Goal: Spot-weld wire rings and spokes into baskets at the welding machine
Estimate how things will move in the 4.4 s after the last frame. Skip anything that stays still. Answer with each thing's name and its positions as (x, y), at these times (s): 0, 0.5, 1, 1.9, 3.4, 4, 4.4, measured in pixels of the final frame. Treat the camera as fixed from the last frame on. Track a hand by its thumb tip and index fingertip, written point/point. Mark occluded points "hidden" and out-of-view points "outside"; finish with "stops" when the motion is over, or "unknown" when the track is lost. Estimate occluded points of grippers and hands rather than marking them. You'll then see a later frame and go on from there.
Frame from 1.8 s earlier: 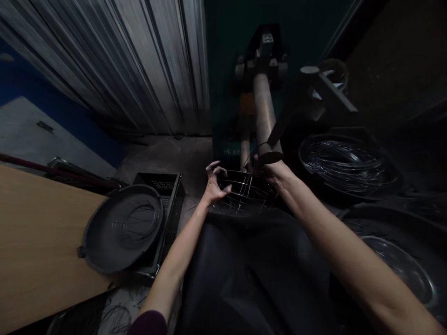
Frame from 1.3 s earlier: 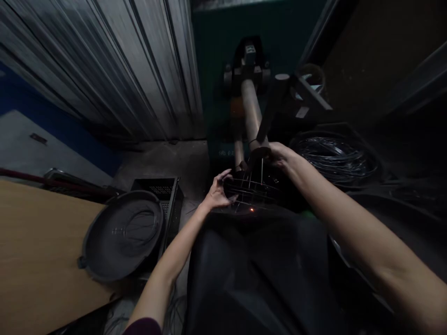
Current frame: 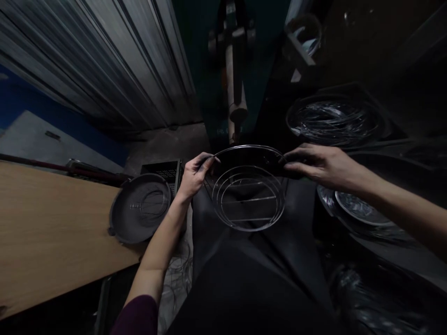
round wire basket with handle: (247, 191) (256, 230) (255, 228) (254, 224) (248, 207) (251, 203) (241, 182)
left hand: (215, 159)/(218, 164) (238, 184)/(240, 184) (234, 176)/(236, 188) (229, 160)/(235, 153) (225, 146)/(224, 149) (218, 153)/(222, 152) (203, 189)/(216, 192)
right hand: (284, 165)/(281, 161) (284, 200)/(290, 203) (272, 186)/(268, 175) (263, 159)/(250, 151) (248, 144)/(251, 146) (271, 154)/(270, 159) (293, 153)/(284, 156)

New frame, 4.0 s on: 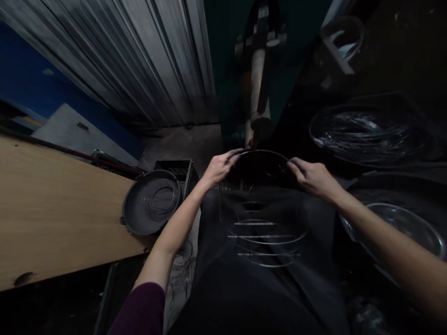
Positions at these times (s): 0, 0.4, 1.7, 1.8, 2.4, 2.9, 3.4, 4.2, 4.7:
round wire basket with handle: (263, 216) (253, 192) (237, 172) (235, 171) (230, 170) (232, 170) (232, 168) (231, 167) (232, 163)
left hand: (232, 160)/(237, 159) (213, 194)/(225, 199) (216, 164)/(218, 162) (214, 164)/(217, 162) (210, 166)/(214, 164) (209, 167)/(213, 166) (210, 164)/(214, 163) (211, 159)/(216, 159) (209, 155)/(214, 156)
right hand: (290, 167)/(288, 171) (314, 169)/(304, 170) (351, 201)/(350, 198) (322, 193)/(323, 189) (259, 154)/(262, 160) (256, 159)/(261, 163) (254, 158)/(258, 160) (256, 155)/(258, 155) (270, 159)/(272, 161)

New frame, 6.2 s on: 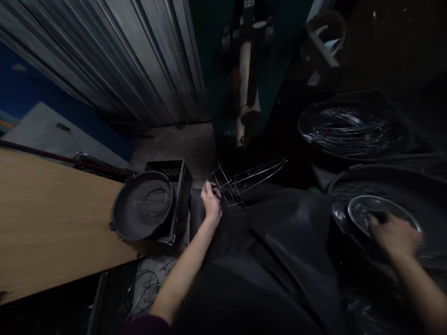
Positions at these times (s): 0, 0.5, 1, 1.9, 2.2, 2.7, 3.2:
round wire basket with handle: (234, 184) (230, 177) (227, 168) (224, 165) (227, 166) (226, 164) (224, 161)
left hand: (208, 179)/(214, 186) (203, 169)/(210, 175) (201, 163)/(207, 169) (200, 158)/(207, 163) (201, 157)/(209, 161) (202, 155)/(209, 159) (199, 151)/(206, 154)
right hand: (352, 213)/(352, 214) (360, 227)/(368, 226) unknown

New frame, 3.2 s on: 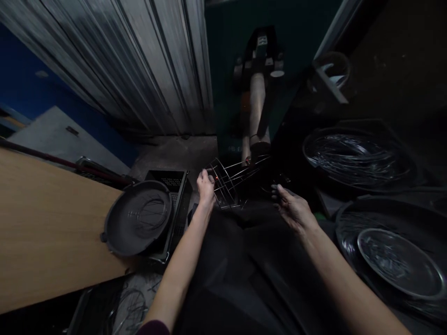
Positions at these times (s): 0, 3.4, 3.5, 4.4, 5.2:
round wire basket frame: hidden hidden hidden (256, 240) (254, 192)
curved handle wire: hidden outside outside (270, 200) (260, 168)
left hand: (205, 168)/(212, 172) (324, 239)/(324, 218) unknown
right hand: (274, 183)/(276, 186) outside/(440, 188) outside/(397, 174) (260, 213)/(262, 210) (249, 156)/(258, 157)

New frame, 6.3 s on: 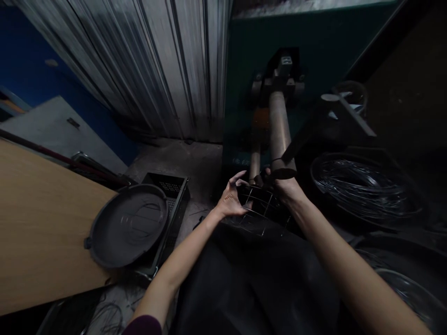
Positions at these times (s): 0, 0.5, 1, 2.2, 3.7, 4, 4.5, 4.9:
round wire basket frame: (261, 205) (257, 203) (261, 207) (261, 207) (252, 204) (250, 201) (253, 203) (273, 226)
curved handle wire: hidden hidden hidden (445, 264) hidden (259, 185) (265, 186) hidden
left hand: (251, 203)/(242, 171) (256, 202)/(247, 171) (214, 229)/(197, 203) (405, 321)/(400, 290) (241, 198)/(231, 170) (238, 195)/(231, 169) (242, 194)/(233, 165) (265, 274)/(292, 266)
right hand: (261, 169)/(270, 171) (266, 164)/(268, 167) (384, 332)/outside outside unknown

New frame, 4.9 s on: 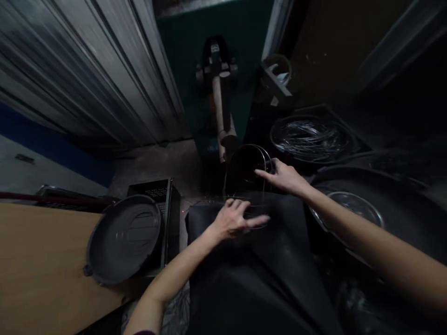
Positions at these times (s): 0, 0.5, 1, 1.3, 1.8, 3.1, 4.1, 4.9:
round wire basket frame: (246, 191) (249, 229) (244, 225) (241, 224) (248, 222) (230, 176) (231, 176) (226, 177)
left hand: (247, 227)/(261, 212) (220, 208)/(215, 188) (244, 195)/(247, 195) (249, 191)/(248, 193) (229, 239)/(234, 221) (222, 184)/(216, 165) (220, 176)/(209, 153) (215, 173)/(198, 152)
right hand: (257, 170)/(267, 170) (258, 192)/(256, 191) (243, 180)/(236, 173) (251, 188)/(248, 176) (247, 197)/(249, 199) (227, 151)/(235, 151) (234, 141)/(240, 147) (222, 147)/(233, 147)

